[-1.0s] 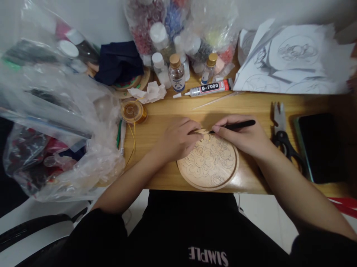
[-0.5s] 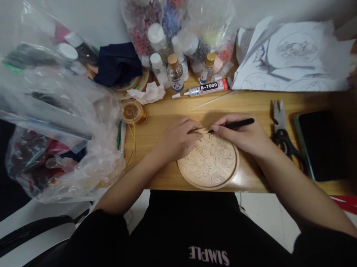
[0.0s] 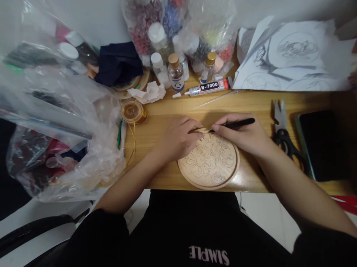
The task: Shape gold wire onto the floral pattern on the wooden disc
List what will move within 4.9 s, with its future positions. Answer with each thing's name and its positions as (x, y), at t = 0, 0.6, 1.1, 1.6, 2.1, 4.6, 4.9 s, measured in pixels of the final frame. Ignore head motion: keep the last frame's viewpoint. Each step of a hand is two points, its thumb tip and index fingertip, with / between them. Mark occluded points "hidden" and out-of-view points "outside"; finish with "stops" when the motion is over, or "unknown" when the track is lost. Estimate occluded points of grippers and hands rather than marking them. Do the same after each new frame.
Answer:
black tweezers: (233, 125) (234, 125) (233, 125) (234, 125) (233, 125) (237, 113) (235, 115)
right hand: (211, 128)/(213, 130) (212, 128)/(214, 130) (211, 128)/(213, 131) (211, 127)/(213, 130) (210, 129)/(215, 130) (218, 110)/(214, 106) (217, 112)/(213, 107)

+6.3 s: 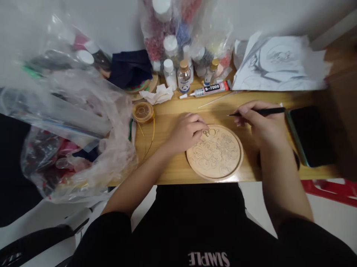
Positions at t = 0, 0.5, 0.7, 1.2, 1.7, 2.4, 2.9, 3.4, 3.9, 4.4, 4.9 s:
black tweezers: (259, 113) (239, 122) (233, 126) (229, 127) (227, 129) (227, 128) (227, 128) (227, 129) (228, 128) (248, 116) (268, 108)
piece of gold wire: (153, 131) (153, 131) (153, 131) (153, 131) (153, 131) (153, 131) (153, 131) (153, 131) (153, 131) (153, 131) (152, 109)
left hand: (200, 126)/(208, 131) (201, 125)/(208, 130) (201, 126)/(207, 131) (200, 126)/(206, 131) (201, 127)/(206, 131) (200, 127)/(207, 132) (199, 127)/(206, 132) (199, 128)/(206, 132) (197, 127)/(206, 132) (199, 125)/(208, 125) (163, 71)/(162, 82)
right hand: (235, 107)/(236, 114) (223, 126)/(222, 126) (218, 131)/(216, 129) (216, 133)/(213, 129) (214, 134)/(211, 130) (212, 134)/(210, 130) (213, 134)/(210, 130) (214, 134)/(210, 131) (213, 134)/(210, 131) (225, 118)/(225, 114) (250, 105)/(245, 105)

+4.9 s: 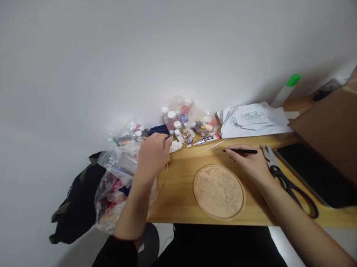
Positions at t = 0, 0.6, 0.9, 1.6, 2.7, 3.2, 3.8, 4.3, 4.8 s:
black tweezers: (240, 151) (244, 148) (275, 145) (260, 186) (242, 160) stops
black-handled scissors: (276, 172) (276, 172) (276, 172) (276, 172) (278, 174) (272, 173) (254, 168) stops
piece of gold wire: (168, 157) (193, 191) (221, 220) (229, 207) (199, 158) (202, 161) (219, 207) (219, 195) (225, 202)
left hand: (171, 142)/(172, 145) (193, 199)/(198, 199) (215, 236)/(225, 238) (221, 219)/(232, 221) (200, 151)/(198, 159) (197, 152)/(200, 160) (203, 193)/(206, 204) (204, 180)/(206, 185) (206, 185)/(205, 187)
right hand: (226, 151)/(226, 151) (232, 147)/(232, 148) (254, 143)/(252, 145) (252, 188)/(249, 179) (274, 189)/(288, 184) (273, 194)/(294, 199) (214, 201)/(203, 190) (212, 191)/(206, 185) (212, 189)/(208, 184)

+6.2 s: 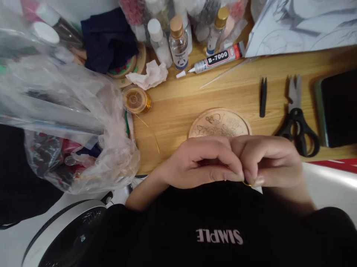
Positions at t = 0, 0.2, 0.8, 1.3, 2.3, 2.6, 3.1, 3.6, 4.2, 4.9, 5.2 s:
piece of gold wire: (248, 184) (250, 188) (248, 176) (234, 157) (217, 138) (217, 137) (218, 133) (218, 132) (219, 133) (219, 131) (220, 129)
left hand: (245, 178)/(240, 185) (245, 181)/(243, 189) (245, 172)/(242, 178) (225, 158)/(235, 159) (212, 141)/(216, 139) (210, 142)/(212, 141) (210, 140)/(213, 139) (211, 137)/(214, 137) (215, 138)/(211, 144) (215, 135)/(211, 139) (215, 134)/(217, 130)
right hand: (247, 184)/(250, 185) (250, 187)/(255, 188) (252, 181)/(248, 176) (237, 156)/(239, 158) (220, 141)/(221, 140) (220, 138)/(222, 139) (224, 134)/(221, 137) (222, 135)/(221, 136) (222, 134)/(223, 139) (223, 133)/(223, 135) (224, 132)/(223, 133)

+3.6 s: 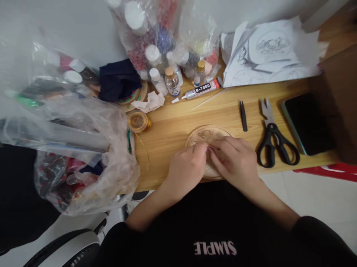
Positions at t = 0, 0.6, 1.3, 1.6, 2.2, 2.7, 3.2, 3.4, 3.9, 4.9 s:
left hand: (203, 150)/(205, 150) (205, 151)/(204, 157) (205, 148)/(204, 152) (205, 147)/(207, 144) (205, 148)/(208, 140) (204, 147)/(208, 139) (205, 148)/(209, 142) (205, 147)/(208, 142) (205, 149)/(208, 146) (204, 143)/(206, 148)
right hand: (212, 148)/(211, 149) (212, 147)/(213, 151) (211, 146)/(212, 148) (212, 145)/(212, 146) (213, 146)/(211, 145) (213, 145)/(211, 144) (213, 145)/(211, 143) (213, 145)/(210, 144) (211, 146)/(208, 144) (221, 142)/(217, 139)

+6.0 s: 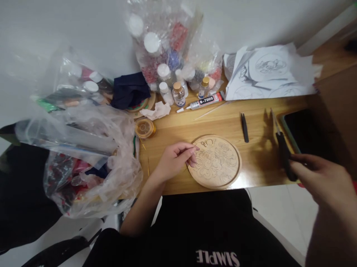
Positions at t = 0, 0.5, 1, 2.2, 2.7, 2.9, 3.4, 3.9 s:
black-handled scissors: hidden hidden hidden (239, 180) (236, 176) (235, 175) (229, 147) (228, 134)
piece of gold wire: (196, 149) (189, 151) (196, 145) (202, 147) (201, 145) (200, 145) (198, 129) (197, 122)
left hand: (195, 149)/(199, 152) (194, 143)/(193, 148) (196, 144)/(197, 148) (202, 148)/(206, 150) (202, 145)/(205, 148) (201, 145)/(204, 147) (202, 127)/(201, 131) (202, 117)/(199, 127)

